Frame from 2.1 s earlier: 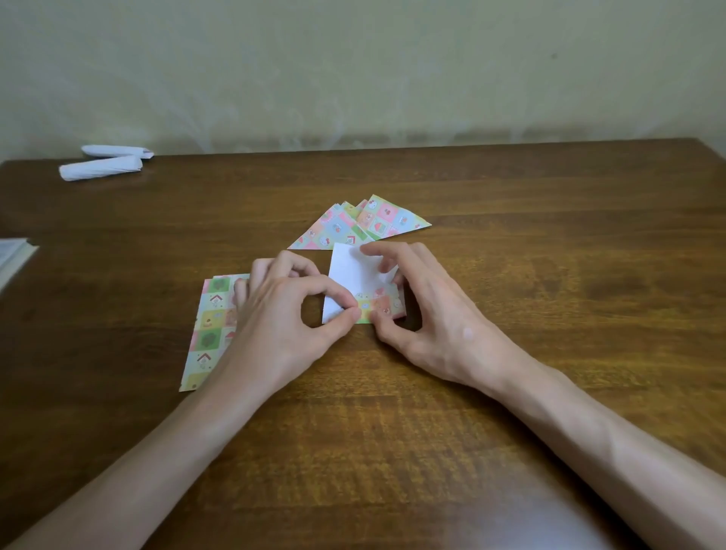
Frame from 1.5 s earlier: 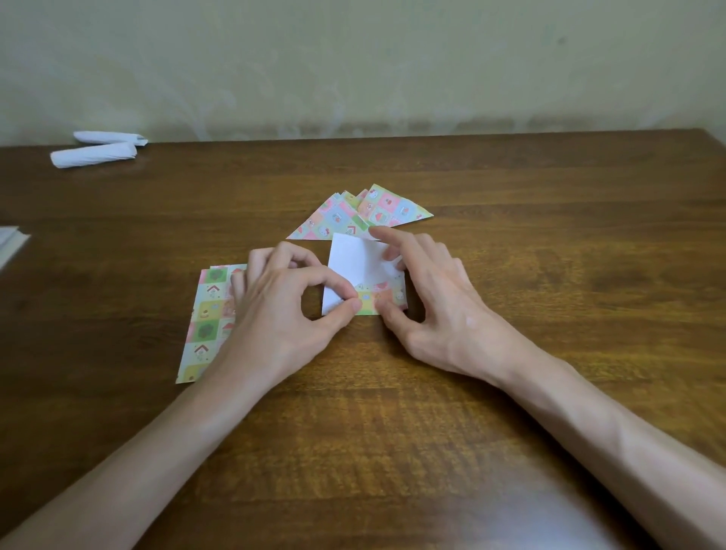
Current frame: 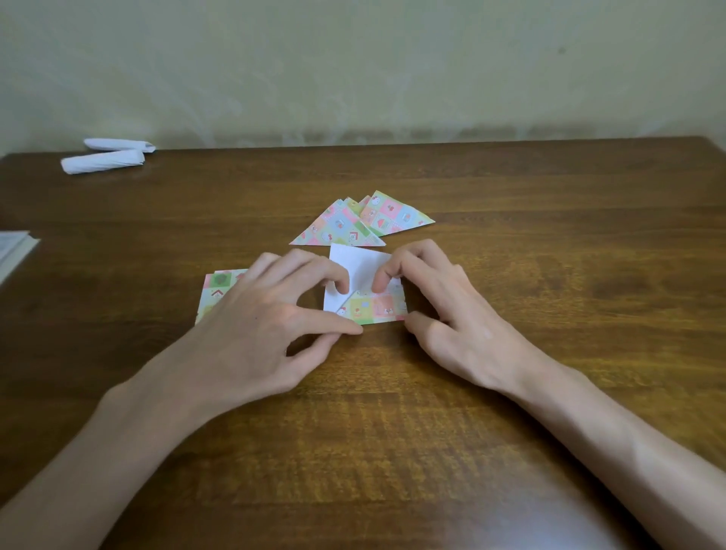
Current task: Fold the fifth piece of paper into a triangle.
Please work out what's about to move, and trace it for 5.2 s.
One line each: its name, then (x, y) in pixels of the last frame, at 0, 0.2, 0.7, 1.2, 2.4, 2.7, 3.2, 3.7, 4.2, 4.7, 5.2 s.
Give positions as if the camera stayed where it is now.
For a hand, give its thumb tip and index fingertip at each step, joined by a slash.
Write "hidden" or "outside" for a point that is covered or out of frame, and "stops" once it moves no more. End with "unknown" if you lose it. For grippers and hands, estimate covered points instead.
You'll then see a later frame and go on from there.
pastel patterned origami paper: (364, 287) (360, 289) (365, 273) (365, 272) (362, 272) (365, 271) (372, 274) (387, 305) (373, 322) (368, 331) (372, 317)
left hand: (337, 331)/(361, 328) (336, 333)/(359, 323) (309, 330)/(348, 319) (287, 318)/(341, 318) (360, 352)/(355, 313) (359, 354)/(357, 310) (351, 318)/(356, 303) (328, 317)/(362, 314) (353, 317)/(363, 305) (330, 291)/(348, 280) (365, 334)/(369, 317)
right hand: (419, 321)/(380, 292) (416, 325)/(373, 320) (395, 332)/(366, 310) (387, 334)/(356, 306) (399, 314)/(405, 311) (408, 296)/(427, 313) (409, 290)/(417, 291) (396, 308)/(387, 285) (396, 306)/(379, 306) (382, 320)/(378, 293) (381, 323)/(381, 296)

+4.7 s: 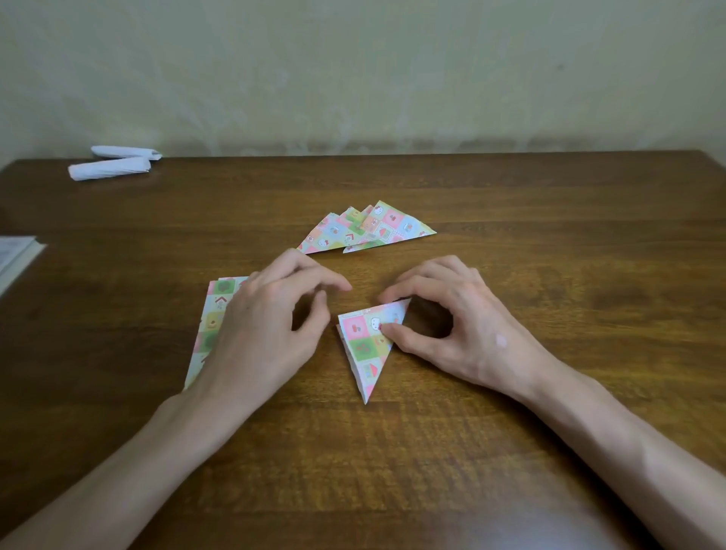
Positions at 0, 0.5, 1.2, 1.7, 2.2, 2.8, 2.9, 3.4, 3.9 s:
left hand: (333, 300)/(351, 289) (367, 343)/(371, 326) (356, 361)/(365, 332) (345, 356)/(360, 329) (340, 368)/(362, 324) (350, 361)/(364, 322) (352, 360)/(364, 322) (361, 356)/(383, 340) (350, 368)/(381, 355)
right hand: (384, 329)/(380, 302) (383, 331)/(383, 305) (376, 336)/(385, 324) (353, 354)/(387, 319) (339, 359)/(382, 315) (362, 347)/(383, 310) (362, 347)/(381, 310) (403, 326)/(388, 297) (435, 318)/(400, 285)

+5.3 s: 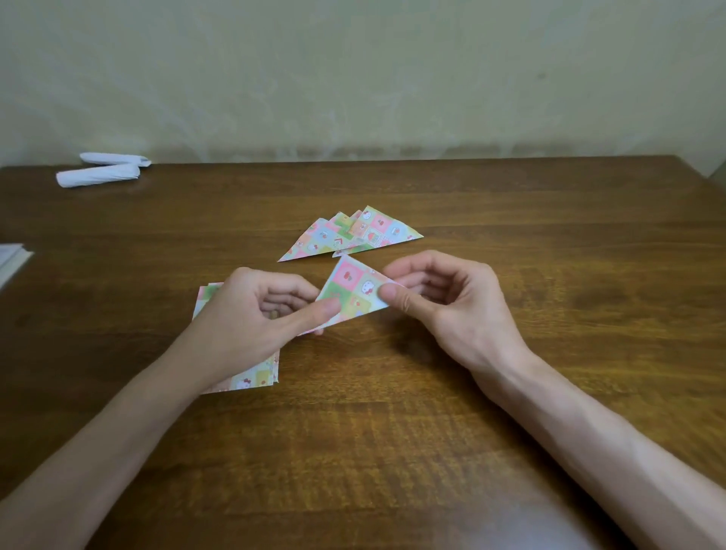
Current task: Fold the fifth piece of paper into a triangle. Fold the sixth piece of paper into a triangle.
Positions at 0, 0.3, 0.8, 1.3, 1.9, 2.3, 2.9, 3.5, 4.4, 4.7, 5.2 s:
pastel patterned origami paper: (353, 291) (355, 286) (340, 276) (352, 234) stops
pastel patterned origami paper: (243, 376) (243, 376) (243, 376) (243, 376) (243, 376) (243, 376) (209, 334) (273, 304) (377, 319) stops
left hand: (335, 309)/(335, 306) (335, 301)/(329, 319) (330, 301)/(330, 316) (289, 267)/(285, 249) (257, 298)/(251, 249) (259, 312)/(259, 271) (229, 257)/(233, 244) (260, 254)/(265, 242) (346, 351)/(346, 340) (351, 338)/(347, 339) (353, 331)/(345, 344)
right hand: (384, 296)/(389, 281) (370, 308)/(375, 282) (375, 290)/(379, 290) (388, 245)/(393, 240) (380, 221)/(390, 224) (270, 321)/(282, 280) (232, 342)/(247, 306) (312, 293)/(329, 248) (397, 355)/(393, 351) (386, 334)/(399, 349) (386, 305)/(387, 312)

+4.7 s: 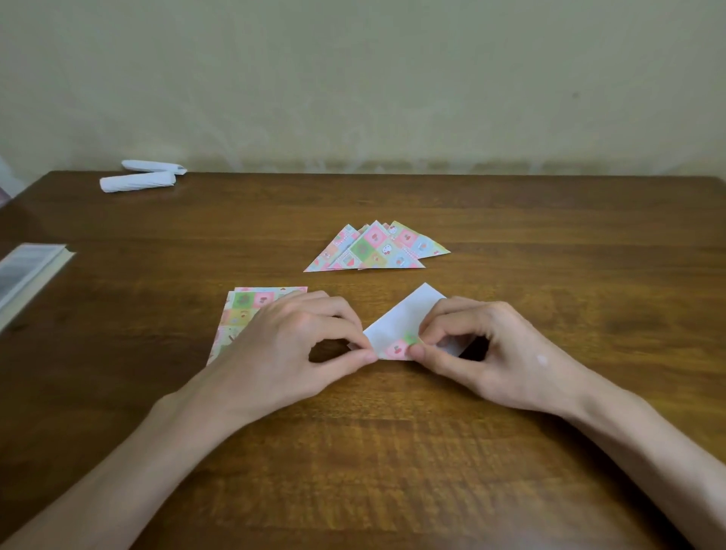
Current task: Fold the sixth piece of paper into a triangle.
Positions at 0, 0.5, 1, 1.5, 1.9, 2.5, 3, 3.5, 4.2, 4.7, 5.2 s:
left hand: (378, 354)/(372, 354) (379, 347)/(370, 358) (384, 352)/(394, 342) (385, 355)/(390, 347) (378, 351)/(386, 340) (372, 352)/(379, 344) (367, 362)/(369, 353) (359, 348)/(376, 345) (308, 334)/(367, 350) (292, 338)/(358, 352) (301, 346)/(384, 343)
right hand: (413, 351)/(426, 367) (413, 321)/(414, 329) (410, 330)/(410, 315) (408, 330)/(408, 331) (416, 341)/(411, 330) (417, 338)/(411, 320) (416, 339)/(410, 320) (418, 339)/(413, 320) (416, 340)/(400, 323) (417, 340)/(403, 320) (418, 339)/(406, 322)

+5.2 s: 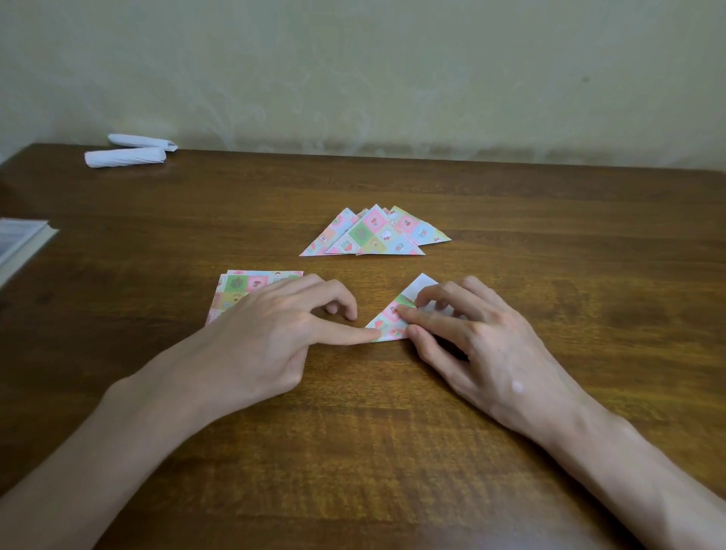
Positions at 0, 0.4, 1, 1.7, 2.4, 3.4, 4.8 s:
left hand: (296, 331)/(382, 330) (284, 321)/(358, 330) (285, 329)/(367, 334) (275, 340)/(351, 341) (294, 369)/(352, 345) (310, 343)/(359, 350) (370, 333)/(387, 286)
right hand: (417, 327)/(404, 310) (418, 325)/(404, 308) (420, 325)/(404, 305) (419, 324)/(406, 308) (374, 329)/(412, 324) (377, 334)/(415, 323) (377, 335)/(411, 319)

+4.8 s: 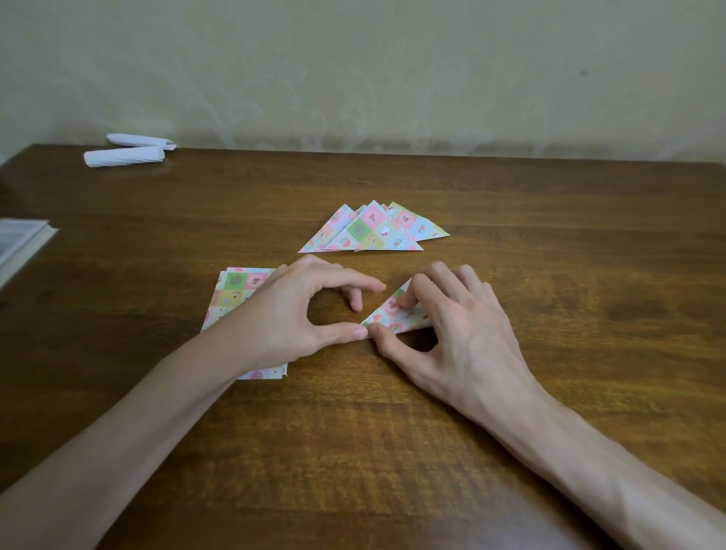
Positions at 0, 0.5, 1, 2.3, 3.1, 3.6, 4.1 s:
pastel patterned origami paper: (403, 312) (408, 312) (408, 312) (416, 315) (417, 314) (419, 311) (423, 309)
left hand: (368, 328)/(385, 281) (370, 328)/(385, 266) (378, 324)/(390, 282) (399, 333)/(410, 298) (397, 318)/(410, 297) (407, 325)/(409, 297) (403, 326)/(407, 296)
right hand: (375, 330)/(410, 314) (384, 329)/(408, 311) (388, 330)/(406, 312) (401, 328)/(408, 310) (410, 329)/(404, 306) (417, 327)/(412, 276) (439, 327)/(435, 252)

